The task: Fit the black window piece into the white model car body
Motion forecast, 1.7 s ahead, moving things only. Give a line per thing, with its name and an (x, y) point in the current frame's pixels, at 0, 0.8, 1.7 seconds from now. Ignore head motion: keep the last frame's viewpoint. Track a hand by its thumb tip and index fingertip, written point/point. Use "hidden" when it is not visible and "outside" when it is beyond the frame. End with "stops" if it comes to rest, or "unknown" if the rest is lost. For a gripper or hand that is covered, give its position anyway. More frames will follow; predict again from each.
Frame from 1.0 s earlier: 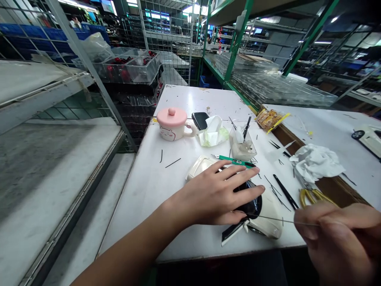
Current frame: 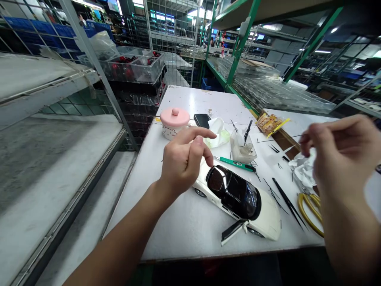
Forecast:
left hand: (199, 138)/(211, 168) (213, 147)/(217, 175) (214, 150)/(212, 151)
right hand: (306, 126)/(320, 135) (264, 185)/(262, 165) (237, 219)/(260, 190)

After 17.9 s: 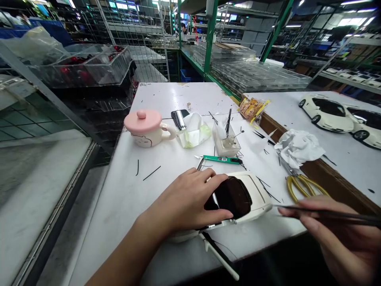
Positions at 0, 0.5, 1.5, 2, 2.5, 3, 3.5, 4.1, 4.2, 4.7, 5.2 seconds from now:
white model car with open doors: (221, 203) (222, 204) (226, 208) (221, 210) (219, 211) (219, 212) (220, 211) (222, 208) (222, 208) (223, 204) (227, 202)
black tweezers: (327, 214) (268, 272) (278, 278) (285, 277) (284, 271) (284, 242) (284, 201) (298, 248) (289, 242) (305, 241) (311, 251)
left hand: (228, 216)/(228, 182) (222, 218)/(231, 185) (229, 198)/(232, 187) (234, 194)/(229, 186) (224, 188)/(221, 198) (225, 189)/(220, 196) (223, 194)/(236, 184) (223, 197)/(238, 195) (224, 199)/(240, 199) (238, 226)/(243, 227) (233, 222)/(241, 230)
right hand: (303, 220)/(303, 201) (250, 258)/(242, 247) (254, 246)/(251, 243) (250, 240)/(249, 240) (251, 244)/(249, 245) (243, 230)/(250, 232) (248, 215)/(256, 224) (257, 236)/(253, 233) (258, 235)/(253, 234) (264, 232)/(263, 237) (270, 238)/(269, 242)

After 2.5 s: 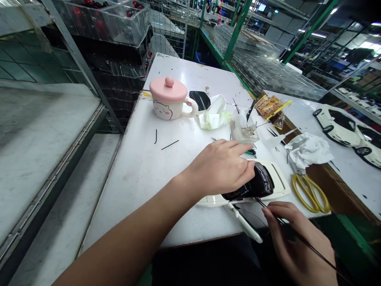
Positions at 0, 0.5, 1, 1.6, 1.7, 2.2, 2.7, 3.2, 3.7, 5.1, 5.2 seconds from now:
white model car with open doors: (243, 183) (243, 183) (243, 182) (248, 180) (249, 180) (247, 178) (255, 177) (265, 180) (259, 178) (253, 178) (254, 179)
black tweezers: (298, 236) (302, 214) (307, 182) (310, 222) (303, 216) (324, 216) (330, 224) (312, 248) (307, 246) (350, 231) (354, 232)
left hand: (254, 163)/(240, 174) (255, 163)/(240, 173) (249, 168)/(259, 164) (248, 171)/(261, 173) (250, 172)/(263, 176) (258, 197)/(263, 200) (254, 194)/(263, 200) (248, 186)/(260, 192) (250, 200)/(264, 197) (254, 197)/(264, 202) (257, 198)/(265, 202)
right hand: (265, 215)/(264, 215) (261, 203)/(264, 206) (267, 191)/(269, 201) (269, 211)/(265, 208) (270, 210)/(266, 209) (279, 207)/(278, 210) (286, 211)/(286, 214) (279, 219)/(273, 216) (275, 222)/(271, 220) (317, 218)/(317, 219) (320, 220)/(320, 218)

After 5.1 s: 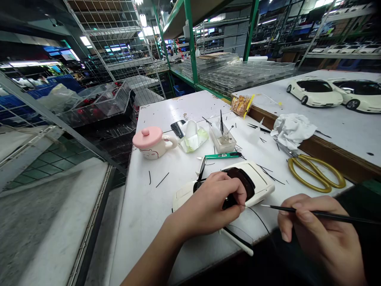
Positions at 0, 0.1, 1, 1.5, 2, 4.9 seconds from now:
white model car with open doors: (225, 191) (225, 191) (218, 199) (216, 186) (218, 186) (228, 184)
black tweezers: (318, 214) (322, 215) (263, 201) (264, 205) (271, 209) hidden
left hand: (236, 207)/(241, 210) (238, 207)/(242, 210) (228, 203)/(224, 202) (232, 201)/(236, 202) (235, 206)/(243, 204) (234, 205)/(236, 197)
right hand: (297, 209)/(295, 210) (300, 210)/(297, 209) (241, 202)/(247, 197) (249, 196)/(246, 192) (256, 207)/(248, 202) unknown

